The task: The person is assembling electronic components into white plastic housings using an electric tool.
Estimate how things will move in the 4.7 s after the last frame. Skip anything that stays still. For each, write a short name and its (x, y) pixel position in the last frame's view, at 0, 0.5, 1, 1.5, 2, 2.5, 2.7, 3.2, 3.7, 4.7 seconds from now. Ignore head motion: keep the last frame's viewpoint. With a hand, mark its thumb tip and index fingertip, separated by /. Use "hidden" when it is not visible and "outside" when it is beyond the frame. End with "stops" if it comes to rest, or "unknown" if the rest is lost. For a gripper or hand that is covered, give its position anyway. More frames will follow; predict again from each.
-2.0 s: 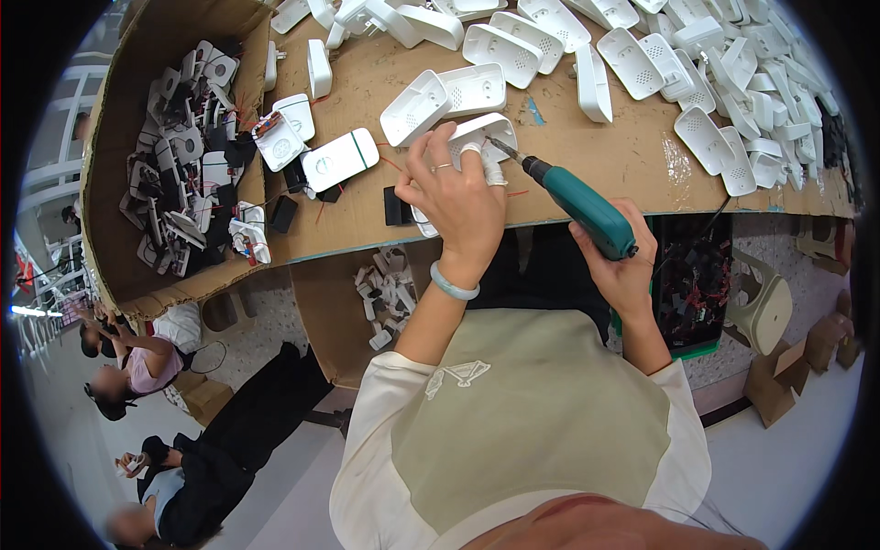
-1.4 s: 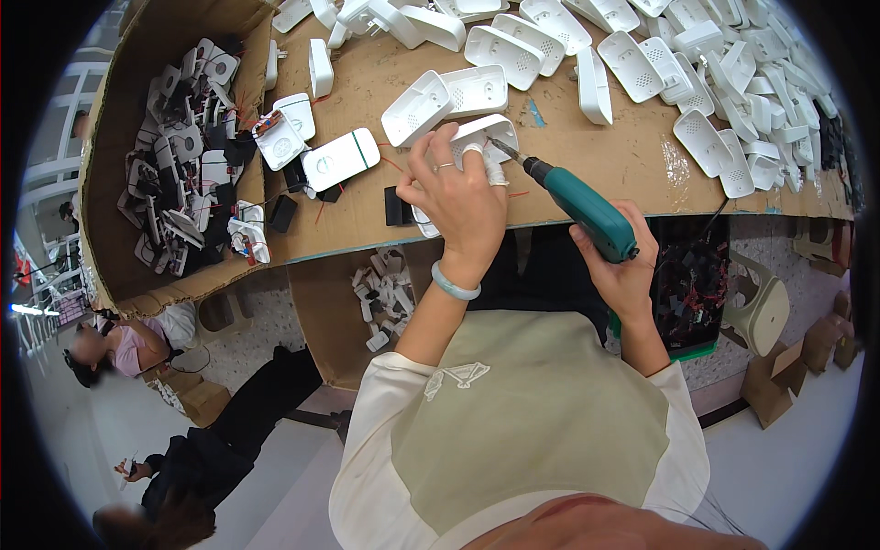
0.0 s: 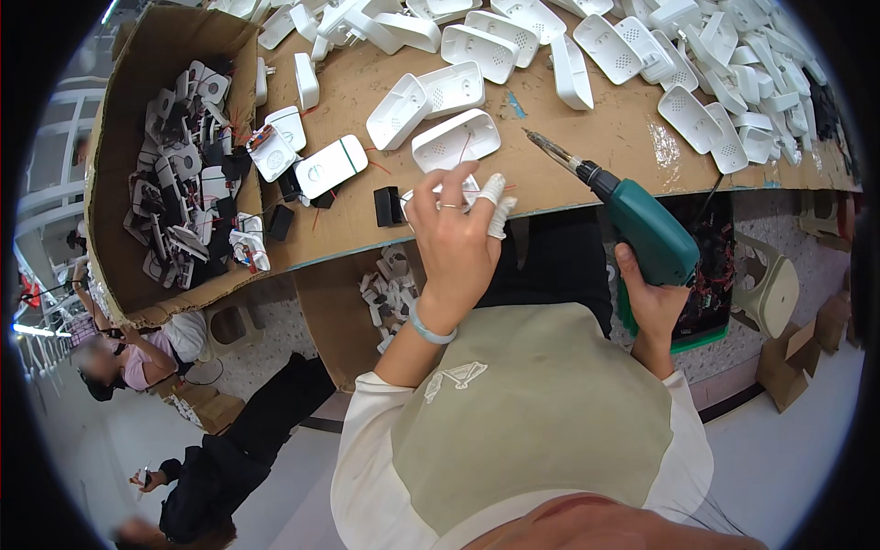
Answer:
green soldering gun: (641, 223) (617, 220) (575, 193) (569, 185) (568, 185) (616, 206) (628, 213) (643, 203) (635, 220) (642, 194)
white plastic housing: (455, 140) (455, 140) (464, 131) (465, 130) (464, 130) (465, 131) (466, 131) (412, 289) hidden hidden
white cover with wired electronics: (440, 201) (435, 203) (414, 219) (414, 219) (414, 219) (414, 219) (414, 219) hidden hidden hidden
left hand: (494, 205)/(494, 184) (471, 181)/(468, 164) (462, 156)/(453, 154) (462, 151)/(454, 146) (459, 159)/(453, 152) (459, 160)/(454, 150) (459, 161)/(451, 150) (412, 293)/(406, 279) (416, 318)/(412, 313) (280, 122)/(248, 139)
right hand: (615, 241)/(633, 227) (593, 237)/(613, 219) (564, 213)/(579, 199) (560, 205)/(575, 192) (563, 206)/(579, 193) (594, 225)/(611, 209) (605, 232)/(621, 217) (614, 233)/(634, 212) (598, 239)/(619, 223) (610, 221)/(627, 206)

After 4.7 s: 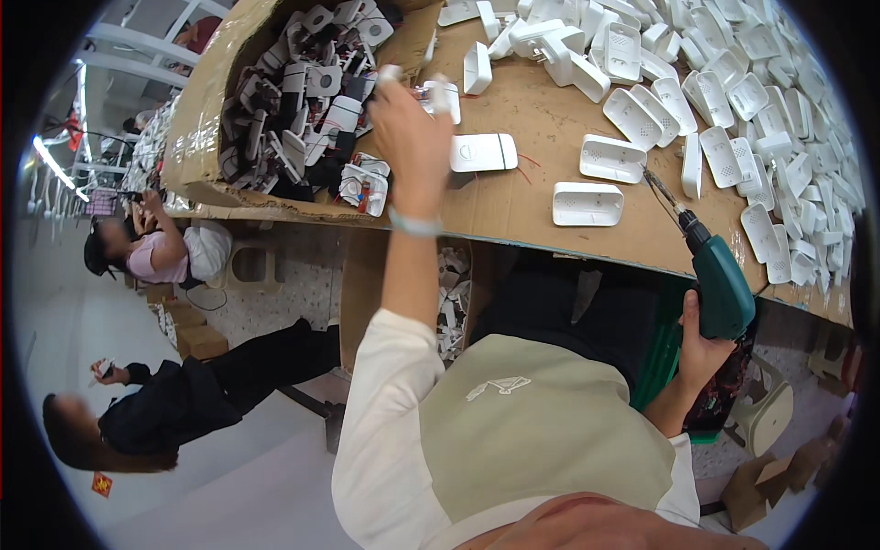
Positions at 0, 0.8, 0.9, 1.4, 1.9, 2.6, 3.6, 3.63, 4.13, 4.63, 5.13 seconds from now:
green soldering gun: (718, 276) (694, 297) (687, 304) (655, 304) (648, 292) (649, 288) (650, 285) (649, 285) (661, 295) (661, 292) (650, 284)
white cover with wired electronics: (441, 102) (478, 196) (495, 214) (579, 236) stops
left hand: (450, 93)/(410, 92) (441, 166)/(433, 159) (494, 193)/(486, 182) (574, 227)/(573, 214) (576, 227)/(570, 223) (572, 227)/(569, 224) unknown
right hand: (690, 291)/(703, 283) (668, 309)/(686, 296) (662, 312)/(680, 302) (642, 314)/(660, 308) (636, 303)/(656, 295) (638, 300)/(655, 294) (639, 298)/(654, 294) (639, 298)/(654, 294) (646, 306)/(661, 302) (646, 304)/(661, 300) (638, 296)/(654, 292)

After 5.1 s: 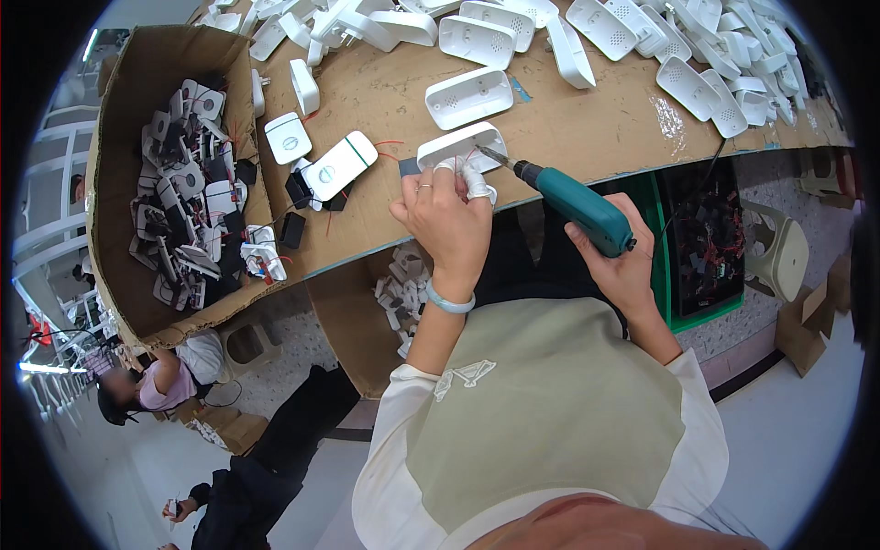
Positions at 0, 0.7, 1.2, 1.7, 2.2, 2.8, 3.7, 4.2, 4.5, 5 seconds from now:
green soldering gun: (577, 206) (609, 216) (615, 222) (602, 214) (582, 204) (577, 202) (621, 213) (581, 199) (579, 199) (616, 214)
white cover with wired electronics: (478, 191) (480, 191) (482, 206) stops
left hand: (468, 188)/(460, 190) (466, 172)/(458, 177) (472, 193)/(467, 168) (468, 170)/(466, 152) (471, 172)/(465, 165) stops
right hand: (569, 225)/(586, 212) (592, 237)/(611, 221) (595, 243)/(614, 229) (586, 233)/(603, 222) (571, 223)/(589, 208) (572, 224)/(586, 204) (601, 234)/(621, 222) (570, 220)/(587, 205) (571, 219)/(588, 205) (596, 236)/(616, 221)

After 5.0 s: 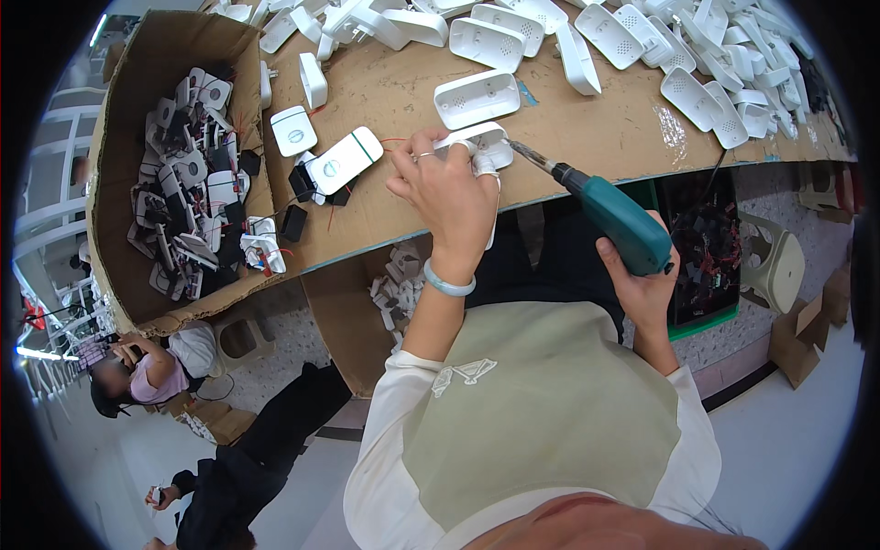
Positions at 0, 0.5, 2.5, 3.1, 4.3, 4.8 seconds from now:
green soldering gun: (617, 219) (642, 219) (575, 195) hidden (623, 200) (628, 204)
white plastic housing: (477, 143) (472, 172) (436, 147) (444, 145) (451, 143) (451, 143)
white cover with wired electronics: (491, 208) (482, 227) (467, 213) stops
left hand: (474, 172)/(467, 160) (469, 194)/(456, 185) (449, 164)/(439, 153) (444, 168)/(440, 151) (446, 154)/(434, 150) (447, 153)/(433, 149)
right hand: (597, 240)/(617, 225) (613, 241)/(632, 228) (560, 217)/(577, 202) unknown

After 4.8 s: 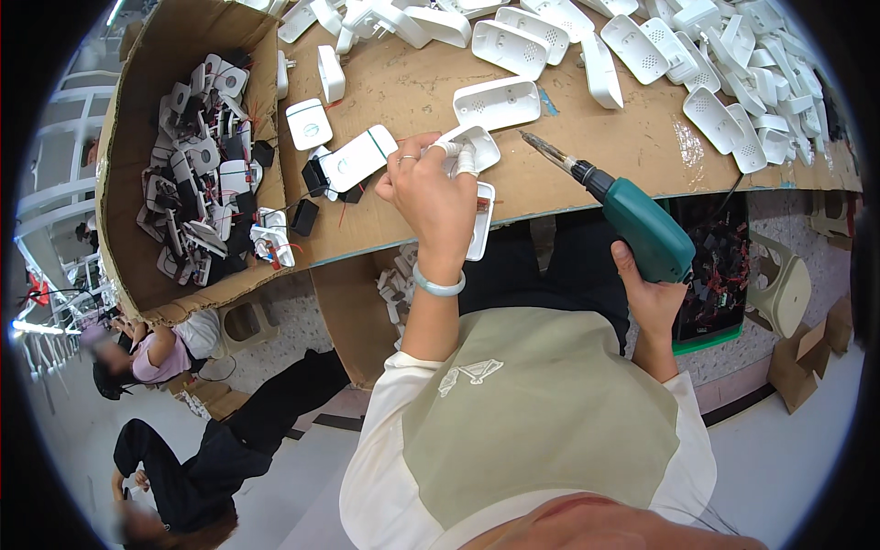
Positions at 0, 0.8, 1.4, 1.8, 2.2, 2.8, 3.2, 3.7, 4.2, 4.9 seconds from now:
green soldering gun: (641, 223) (658, 218) (642, 228) (680, 213) (686, 215) (674, 208) (674, 214) (636, 218) (612, 202) (642, 231)
white plastic housing: (467, 147) (410, 266) hidden hidden hidden hidden hidden hidden hidden hidden
white plastic housing: (496, 104) (496, 104) (496, 104) (496, 104) (496, 104) (496, 104) (496, 104) (496, 104) (489, 120) (492, 142)
white cover with wired electronics: (478, 220) (434, 283) hidden hidden hidden hidden hidden hidden hidden hidden
white cover with green stripe and wires: (359, 158) (359, 158) (359, 158) (359, 158) (359, 158) (384, 172) (368, 178) (412, 185) (427, 184) (447, 183)
white cover with gray circle: hidden hidden hidden hidden hidden (311, 178) (318, 180) (322, 181) stops
left hand: (462, 157)/(449, 152) (409, 273)/(394, 258) (415, 297)/(413, 297) (468, 155)/(463, 133) (446, 160)/(412, 112) (364, 189)/(363, 157) (420, 149)/(410, 131) (454, 188)/(445, 177) (490, 159)/(482, 158) (476, 193)/(466, 186)
right hand: (612, 241)/(628, 228) (628, 238)/(646, 223) (615, 251)/(635, 235) (647, 233)/(660, 224) (656, 232)/(671, 216) (642, 230)/(656, 211) (640, 231)/(658, 220) (609, 239)/(627, 226) (593, 221)/(611, 209) (617, 246)/(635, 231)

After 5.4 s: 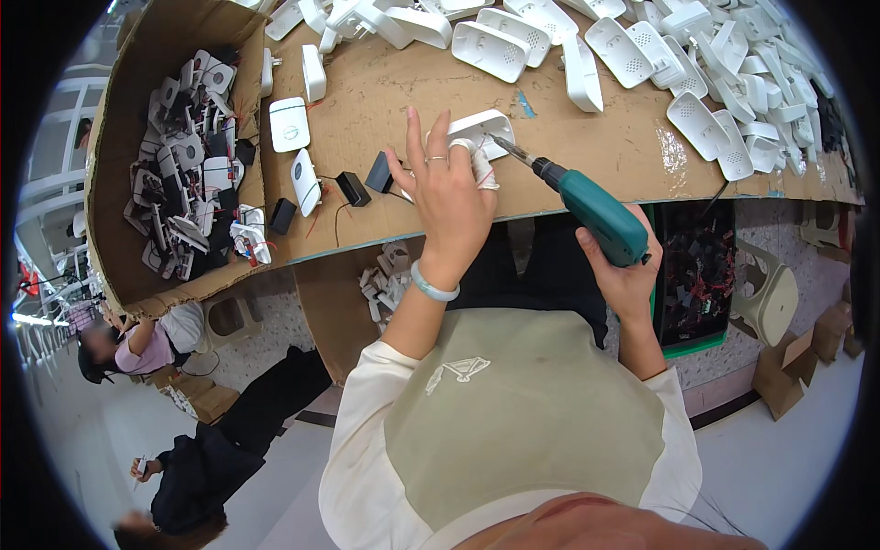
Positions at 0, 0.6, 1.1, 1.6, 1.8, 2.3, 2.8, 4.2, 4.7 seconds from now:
green soldering gun: (597, 210) (584, 203) (584, 202) (587, 201) (609, 208) (625, 222) (622, 223) (587, 192) (587, 190)
right hand: (579, 229)/(598, 216) (571, 220)/(590, 209) (574, 220)/(593, 209) (577, 223)/(595, 207) (588, 227)/(605, 213) (599, 240)/(617, 228) (599, 240)/(615, 227) (574, 211)/(592, 202) (574, 209)/(593, 201)

